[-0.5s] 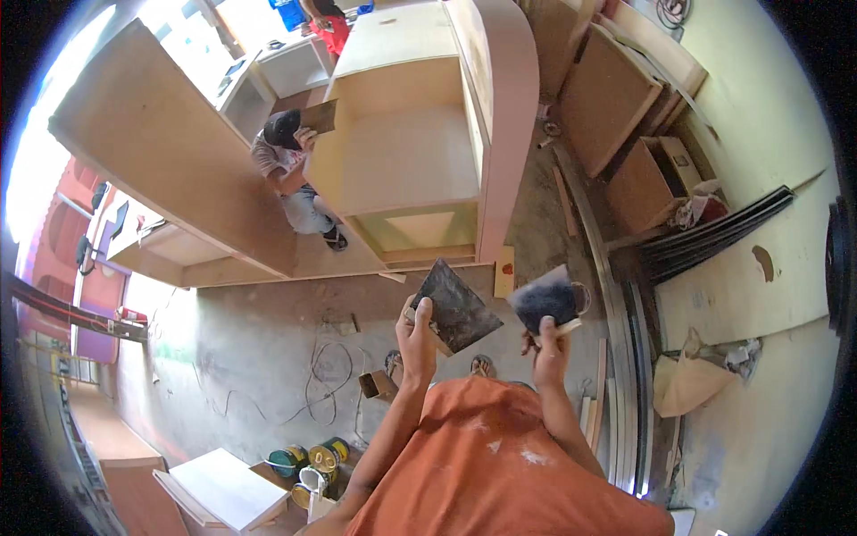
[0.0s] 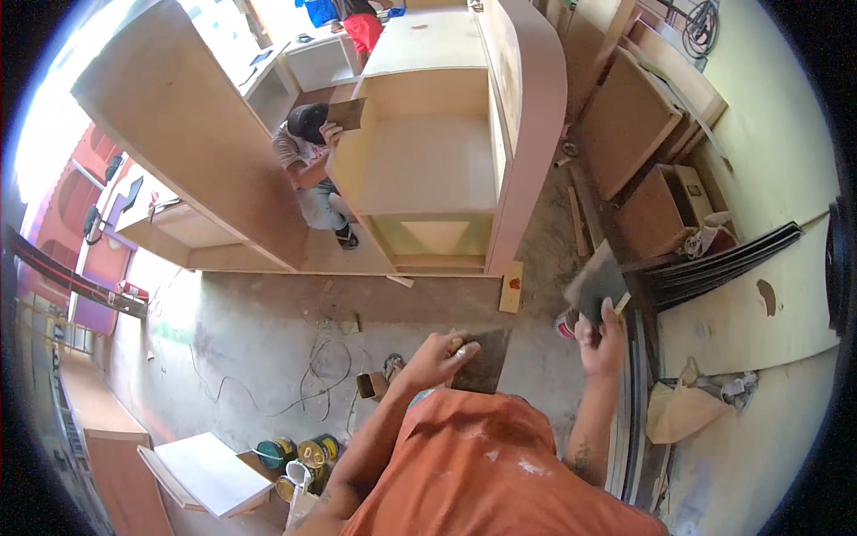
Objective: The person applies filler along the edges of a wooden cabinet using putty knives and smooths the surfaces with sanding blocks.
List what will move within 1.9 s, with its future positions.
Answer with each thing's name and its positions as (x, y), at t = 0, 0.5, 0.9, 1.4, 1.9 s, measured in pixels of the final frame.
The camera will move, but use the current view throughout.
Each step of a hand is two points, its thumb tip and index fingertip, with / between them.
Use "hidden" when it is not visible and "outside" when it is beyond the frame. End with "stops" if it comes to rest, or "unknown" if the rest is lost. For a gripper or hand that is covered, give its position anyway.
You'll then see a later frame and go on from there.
wide dark metal putty knife: (481, 359) (473, 319) (529, 315) (540, 384) (533, 385)
smaller metal putty knife with wooden grip: (597, 285) (522, 331) (528, 311) (542, 384) (534, 385)
left hand: (474, 346)/(473, 347) (450, 317)/(462, 326) (451, 294)/(472, 308) outside outside
right hand: (609, 302)/(598, 310) (532, 341)/(513, 339) (541, 323)/(534, 323) (546, 384)/(537, 388) (531, 381)/(530, 382)

